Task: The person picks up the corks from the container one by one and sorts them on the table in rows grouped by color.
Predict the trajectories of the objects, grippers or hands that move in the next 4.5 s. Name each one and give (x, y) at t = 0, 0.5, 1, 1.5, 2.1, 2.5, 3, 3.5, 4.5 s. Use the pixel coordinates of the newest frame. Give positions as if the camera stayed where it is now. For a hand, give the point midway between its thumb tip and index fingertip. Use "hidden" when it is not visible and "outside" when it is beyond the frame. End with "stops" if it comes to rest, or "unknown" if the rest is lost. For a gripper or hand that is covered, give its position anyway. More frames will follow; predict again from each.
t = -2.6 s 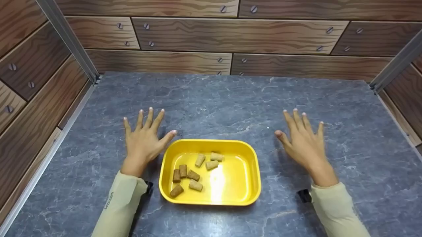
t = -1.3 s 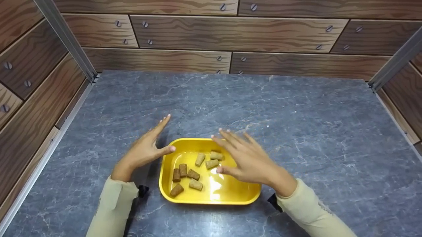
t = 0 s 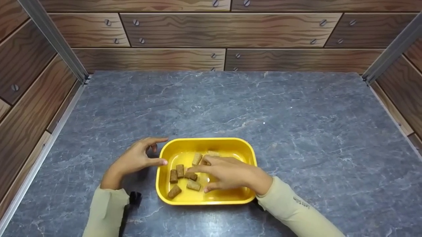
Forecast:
light tan cork: (193, 186) (193, 186) (196, 187) (196, 189) (207, 166) (226, 151) (252, 143) (261, 139) (267, 150)
right hand: (202, 183) (202, 189) (204, 185) (204, 189) (213, 168) (234, 154) (259, 146) (267, 143) (272, 152)

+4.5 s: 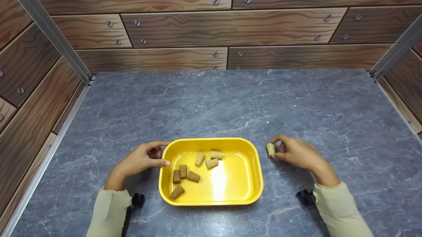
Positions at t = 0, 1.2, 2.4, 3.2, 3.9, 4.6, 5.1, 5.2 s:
right hand: (276, 151) (276, 153) (247, 153) (224, 163) (219, 163) (216, 164) (215, 168) (216, 169)

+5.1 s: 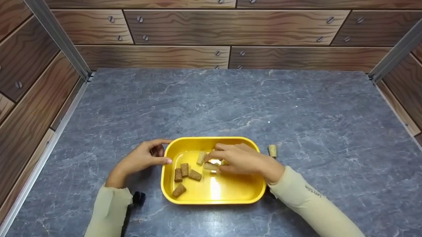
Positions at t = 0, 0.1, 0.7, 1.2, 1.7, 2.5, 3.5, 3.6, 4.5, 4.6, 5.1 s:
light tan cork: (211, 167) (211, 168) (226, 151) (258, 136) (287, 139) (291, 149) (291, 152) stops
right hand: (217, 167) (217, 168) (233, 154) (264, 140) (290, 144) (295, 152) (293, 154) (293, 152) (270, 135) (263, 135) (240, 142)

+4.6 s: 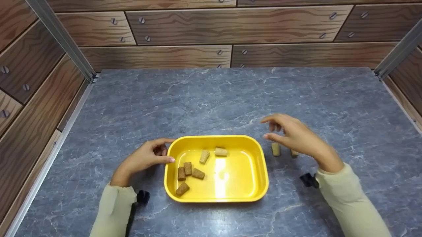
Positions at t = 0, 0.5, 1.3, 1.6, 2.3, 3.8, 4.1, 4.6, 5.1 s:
light tan cork: (221, 152) (221, 152) (221, 152) (221, 152) (221, 152) (257, 132) (276, 133) (303, 143) (322, 149)
right hand: (266, 133) (242, 141) (227, 152) (225, 154) (224, 152) (263, 135) (280, 136) (307, 145) (324, 152)

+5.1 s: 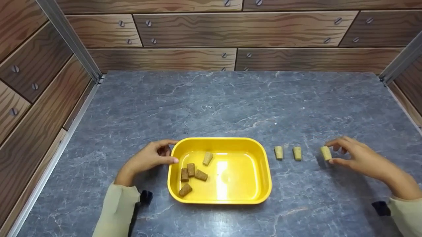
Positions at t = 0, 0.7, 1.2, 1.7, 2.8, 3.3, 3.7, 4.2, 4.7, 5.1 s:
right hand: (328, 156) (324, 157) (322, 156) (323, 154) (301, 145) (288, 141) (265, 138) (245, 136) (225, 139) (215, 145)

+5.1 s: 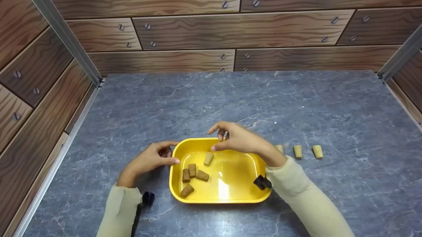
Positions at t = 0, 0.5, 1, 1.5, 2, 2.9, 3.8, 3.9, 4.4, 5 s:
light tan cork: (208, 159) (208, 159) (208, 159) (208, 159) (208, 159) (207, 156) (223, 131) (225, 129) (250, 129) (288, 132)
right hand: (216, 145) (215, 153) (217, 159) (214, 162) (213, 164) (213, 159) (226, 135) (229, 134) (254, 134) (290, 137)

